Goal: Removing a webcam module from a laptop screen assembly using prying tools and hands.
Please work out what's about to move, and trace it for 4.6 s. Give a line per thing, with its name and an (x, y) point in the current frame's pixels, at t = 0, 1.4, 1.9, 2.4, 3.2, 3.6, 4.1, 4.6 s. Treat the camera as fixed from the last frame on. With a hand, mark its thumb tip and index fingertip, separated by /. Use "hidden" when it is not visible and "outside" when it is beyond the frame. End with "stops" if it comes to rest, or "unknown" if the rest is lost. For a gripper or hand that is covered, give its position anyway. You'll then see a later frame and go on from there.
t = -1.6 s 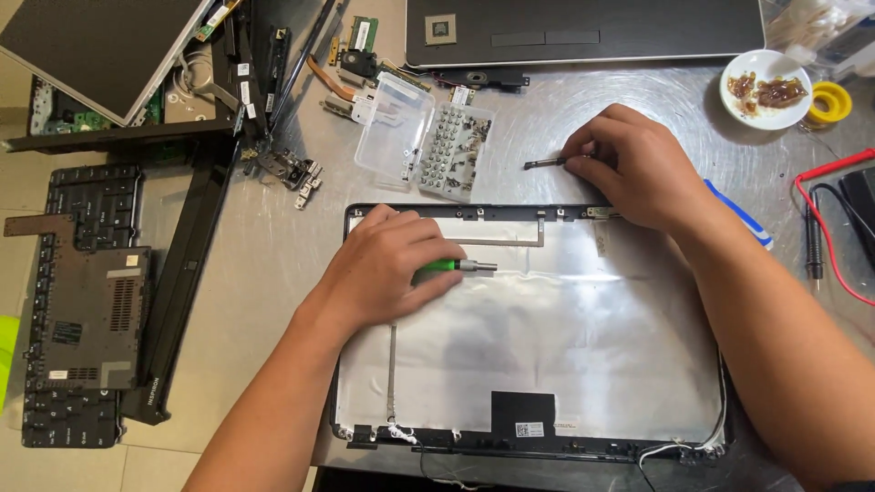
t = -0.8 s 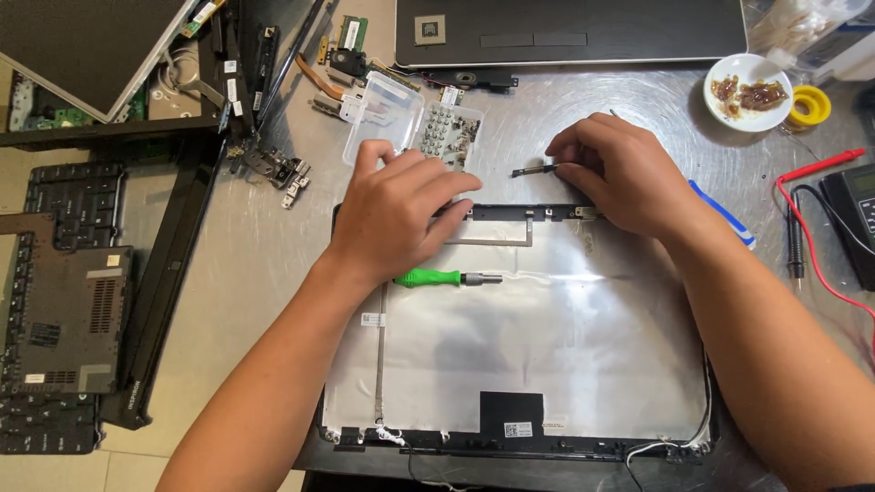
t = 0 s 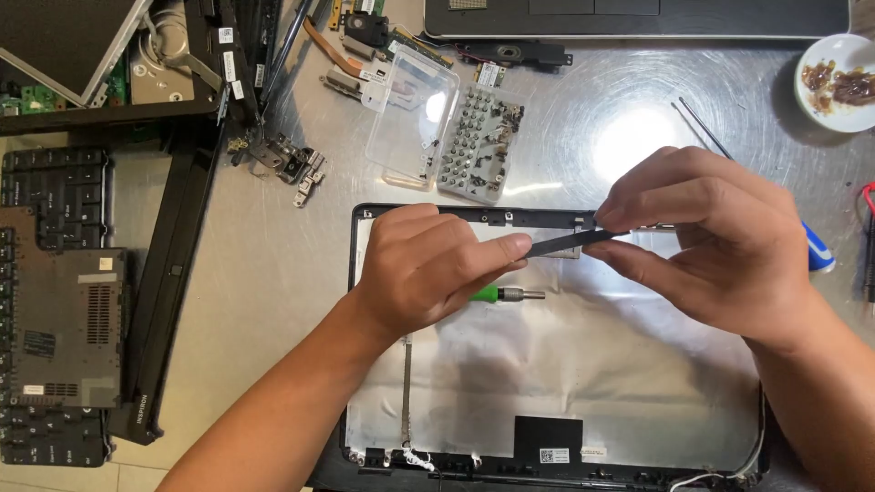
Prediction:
slim webcam module board: (567, 242) (572, 260) (553, 267) (560, 281) (573, 285) (562, 282) stops
left hand: (520, 258)/(524, 238) (524, 275)/(512, 262) (523, 280)/(506, 260) (538, 293)/(516, 271) (542, 303)/(526, 274) (539, 299)/(520, 270) (540, 295)/(520, 277) (537, 295)/(517, 266)
right hand: (589, 251)/(622, 222) (583, 270)/(622, 248) (594, 287)/(608, 269) (590, 289)/(606, 271) (608, 294)/(610, 291) (586, 286)/(613, 271) (592, 295)/(611, 270) (587, 293)/(598, 264)

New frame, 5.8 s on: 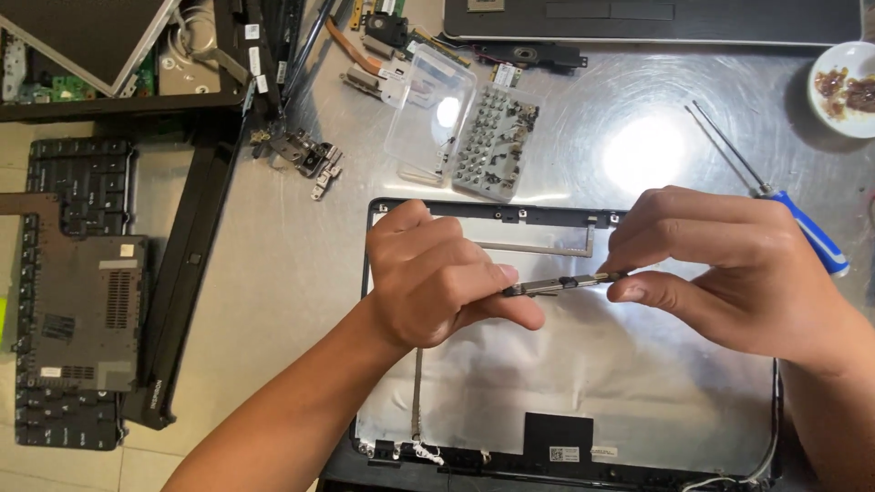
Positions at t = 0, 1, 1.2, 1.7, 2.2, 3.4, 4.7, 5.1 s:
slim webcam module board: (567, 283) (587, 248) (592, 240) (591, 242) (589, 240) (586, 231) (589, 243) (592, 237)
left hand: (546, 313)/(504, 270) (531, 262)/(511, 239) (516, 244)/(517, 233) (519, 248)/(516, 237) (519, 247)/(514, 234) (527, 246)/(519, 222) (508, 244)/(525, 251) (535, 261)/(532, 237)
right hand: (613, 295)/(611, 282) (638, 252)/(652, 230) (643, 244)/(658, 226) (638, 243)/(651, 220) (637, 244)/(650, 218) (632, 238)/(634, 244) (639, 236)/(633, 217) (641, 221)/(644, 214)

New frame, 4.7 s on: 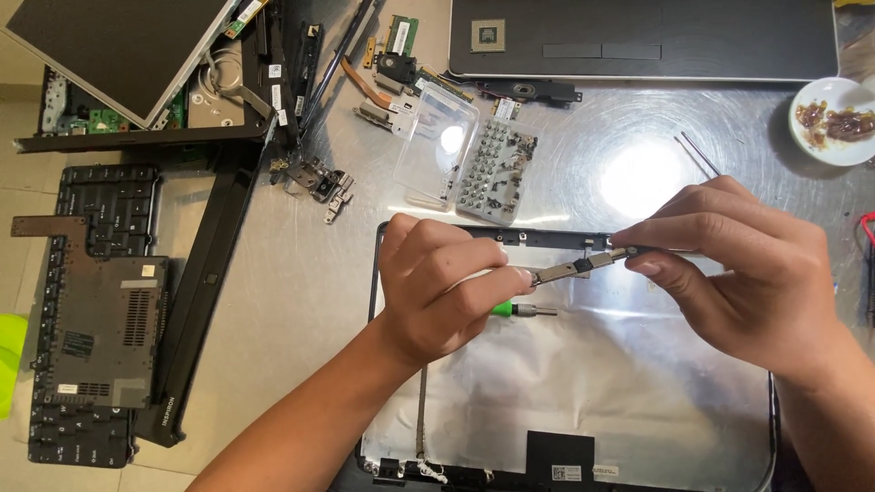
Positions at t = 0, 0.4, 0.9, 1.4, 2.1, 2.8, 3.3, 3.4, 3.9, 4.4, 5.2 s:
slim webcam module board: (582, 265) (587, 260) (581, 305) (580, 304) (581, 300) (594, 289) (613, 331) stops
left hand: (508, 266)/(523, 272) (533, 282)/(530, 259) (523, 290)/(512, 294) (526, 309)/(516, 283) (548, 304)/(541, 284) (554, 269)/(545, 277) (564, 333)/(556, 306) (559, 335)/(553, 302) (558, 344)/(561, 293) (552, 332)/(562, 284) (557, 350)/(556, 306)
right hand: (629, 259)/(623, 241) (631, 245)/(634, 239) (644, 307)/(642, 289) (637, 309)/(642, 294) (595, 312)/(619, 293) (633, 314)/(634, 284) (641, 339)/(644, 329) (639, 339)/(643, 328) (662, 331)/(659, 277) (788, 268)/(804, 236) outside

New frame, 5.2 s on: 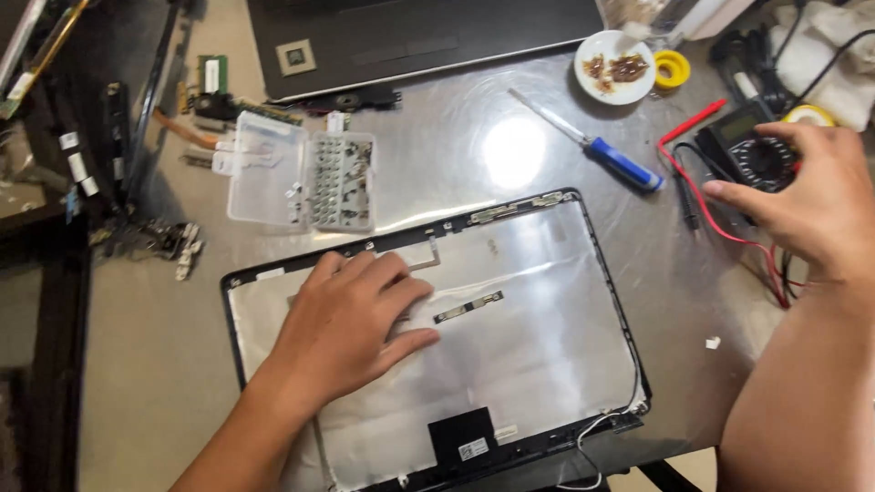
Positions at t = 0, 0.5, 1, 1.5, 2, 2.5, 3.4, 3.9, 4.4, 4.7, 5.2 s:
slim webcam module board: (469, 306) (468, 309) (465, 309) (473, 304) (480, 304) (481, 309) (446, 291) (417, 294) (395, 275) (403, 278) (398, 286)
grey craft knife: (751, 93) (751, 93) (751, 93) (751, 93) (751, 93) (751, 93) (688, 158) (565, 211) (560, 269) (535, 276) (535, 271)
black multimeter with test leads: (752, 153) (739, 168) (728, 179) (686, 191) (670, 196) stops
left hand: (435, 334)/(424, 293) (453, 324)/(428, 316) (435, 290)/(421, 320) (455, 309)/(439, 310) (458, 310)/(443, 302) (453, 303)/(441, 313) (406, 285)/(428, 276) (411, 293)/(397, 233) (389, 270)/(387, 237) (404, 285)/(401, 237) (406, 296)/(388, 238)

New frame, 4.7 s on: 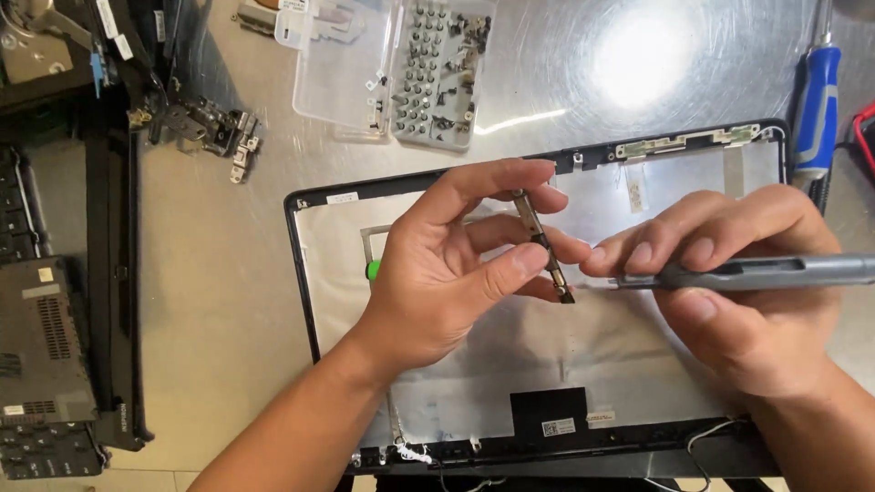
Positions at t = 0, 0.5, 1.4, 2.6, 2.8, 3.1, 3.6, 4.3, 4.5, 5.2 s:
slim webcam module board: (543, 245) (535, 256) (577, 291) (574, 277) (572, 277) (572, 269) (574, 273) (576, 274) (578, 274) (572, 263)
grey craft knife: (752, 273) (741, 260) (767, 383) (742, 380) (740, 378) (747, 370) (747, 379) (751, 389) (764, 365) (751, 372)
left hand: (539, 253)/(543, 179) (543, 272)/(520, 178) (565, 333)/(541, 346) (533, 329)/(542, 334) (532, 329)/(541, 331) (538, 319)/(545, 321) (541, 317)/(550, 327) (543, 320)/(549, 329) (541, 322)/(549, 329) (538, 307)/(551, 310)
right hand: (685, 294)/(702, 262) (727, 280)/(731, 239) (709, 375)/(780, 371) (660, 352)/(700, 328) (659, 342)/(700, 324) (661, 325)/(711, 315) (653, 334)/(698, 313) (653, 344)/(698, 318) (667, 324)/(722, 312) (650, 331)/(702, 315)

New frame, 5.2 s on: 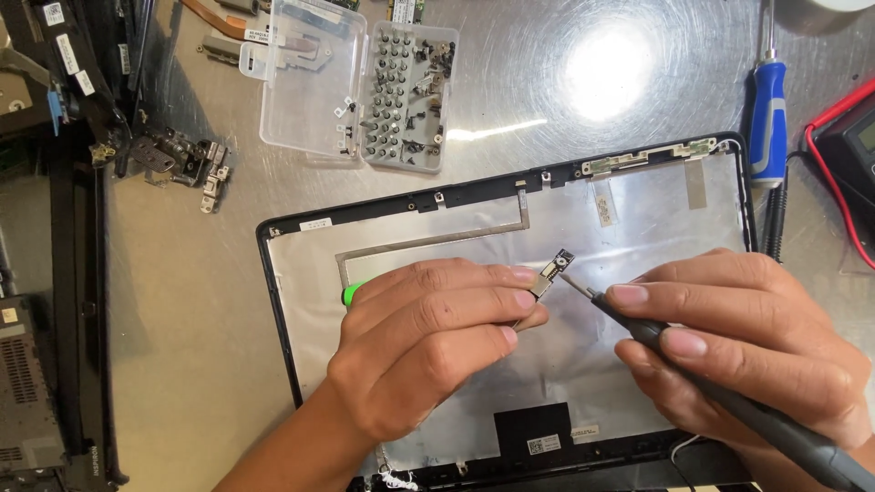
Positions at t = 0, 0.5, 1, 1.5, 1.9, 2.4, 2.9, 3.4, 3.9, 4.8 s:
slim webcam module board: (537, 288) (509, 292) (520, 298) (542, 303) (547, 304) (576, 298) (576, 303) (562, 315) (566, 320) (590, 300)
grey craft knife: (718, 387) (736, 392) (690, 349) (717, 354) (719, 360) (740, 306) (745, 306) (732, 324) (734, 328) (741, 316)
left hand: (506, 335)/(520, 336) (517, 316)/(454, 280) (517, 319)/(424, 250) (517, 318)/(440, 261) (510, 316)/(442, 267) (535, 337)/(502, 292) (559, 311)/(551, 300) (556, 319)/(528, 314) (555, 332)/(512, 326) (514, 310)/(510, 300)
right hand: (623, 347)/(669, 332) (667, 362)/(704, 360) (604, 331)/(621, 275) (631, 315)/(636, 297) (638, 321)/(643, 308) (668, 285)/(639, 295) (665, 285)/(645, 305) (641, 288)/(627, 327) (647, 293)/(630, 323) (660, 288)/(641, 294)

